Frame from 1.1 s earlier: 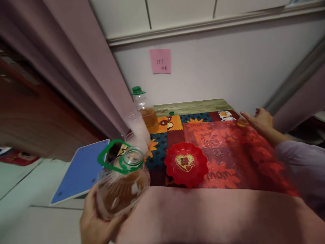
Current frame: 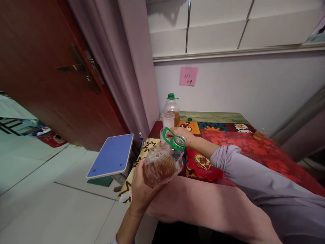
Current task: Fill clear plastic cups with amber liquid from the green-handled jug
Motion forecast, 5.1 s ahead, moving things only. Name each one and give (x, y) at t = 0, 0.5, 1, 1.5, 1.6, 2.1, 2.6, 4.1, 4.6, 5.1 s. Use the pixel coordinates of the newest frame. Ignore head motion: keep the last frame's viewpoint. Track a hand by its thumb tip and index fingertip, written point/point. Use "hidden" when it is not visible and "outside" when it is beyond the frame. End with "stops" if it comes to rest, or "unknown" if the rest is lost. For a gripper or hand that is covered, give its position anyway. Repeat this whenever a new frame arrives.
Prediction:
open green-handled jug: (163, 163) (167, 166) (168, 165) (167, 161) (168, 161) (169, 161) (175, 161) (182, 158) (182, 157) (185, 157)
clear plastic cup: hidden (167, 137) (181, 123) (205, 155) stops
left hand: (164, 179)/(144, 159) (168, 182)/(147, 159) (169, 182)/(149, 158) (170, 178)/(150, 155) (171, 178)/(151, 155) (171, 177)/(152, 154) (175, 177)/(159, 153) (178, 173)/(166, 148) (182, 170)/(168, 146) (184, 169)/(171, 146)
right hand: (170, 139)/(169, 140) (171, 137)/(170, 139) (186, 128)/(184, 128) (210, 157)/(207, 159) (209, 158)/(206, 158) (191, 168)/(191, 157) (176, 189)/(169, 166) (186, 174)/(176, 156) unknown

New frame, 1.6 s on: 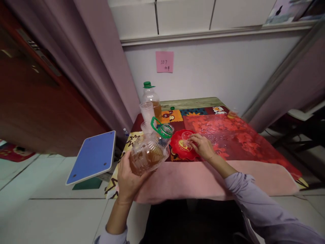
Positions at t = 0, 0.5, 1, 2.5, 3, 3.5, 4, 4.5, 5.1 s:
open green-handled jug: (149, 152) (150, 152) (156, 151) (163, 146) (163, 146) stops
left hand: (153, 167)/(131, 149) (153, 166)/(132, 149) (158, 166)/(139, 146) (161, 161)/(147, 140) (164, 158)/(149, 138) (166, 156)/(152, 137) (166, 155)/(153, 137) stops
right hand: (190, 142)/(188, 143) (171, 154)/(172, 144) (158, 176)/(151, 157) (165, 160)/(157, 146) unknown

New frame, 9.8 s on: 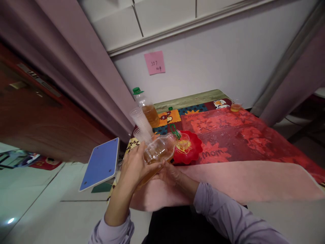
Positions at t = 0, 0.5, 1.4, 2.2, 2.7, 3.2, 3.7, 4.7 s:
open green-handled jug: (157, 152) (157, 152) (158, 153) (157, 153) (157, 153) (158, 152) (154, 155) (137, 162)
left hand: (159, 161)/(148, 145) (158, 162)/(147, 144) (160, 161)/(148, 144) (160, 162)/(148, 145) (159, 162)/(147, 145) (159, 162)/(147, 143) (158, 169)/(140, 149) (139, 176)/(118, 163)

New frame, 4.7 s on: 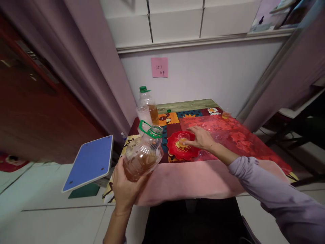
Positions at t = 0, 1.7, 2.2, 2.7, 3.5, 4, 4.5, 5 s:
open green-handled jug: (143, 155) hidden hidden (136, 161) (138, 158) (139, 156) (143, 154) (144, 153)
clear plastic cup: (183, 140) (216, 112) (217, 115) stops
clear plastic cup: hidden hidden hidden hidden hidden (157, 118) (182, 142) (181, 141)
right hand: (183, 141)/(187, 131) (214, 112)/(218, 110) (221, 98)/(228, 94) (189, 111)/(188, 110) (148, 133)/(149, 135) (161, 121)/(161, 122) (185, 144)/(184, 145) (180, 143)/(184, 130)

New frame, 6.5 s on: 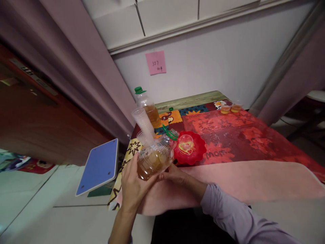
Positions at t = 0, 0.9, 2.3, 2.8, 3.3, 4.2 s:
left hand: (158, 172)/(137, 152) (156, 169)/(141, 149) (158, 166)/(146, 145) stops
right hand: (158, 179)/(149, 154) (158, 175)/(153, 158) (160, 172)/(152, 163) (161, 171)/(153, 164) (163, 171)/(152, 166) (162, 171)/(151, 168)

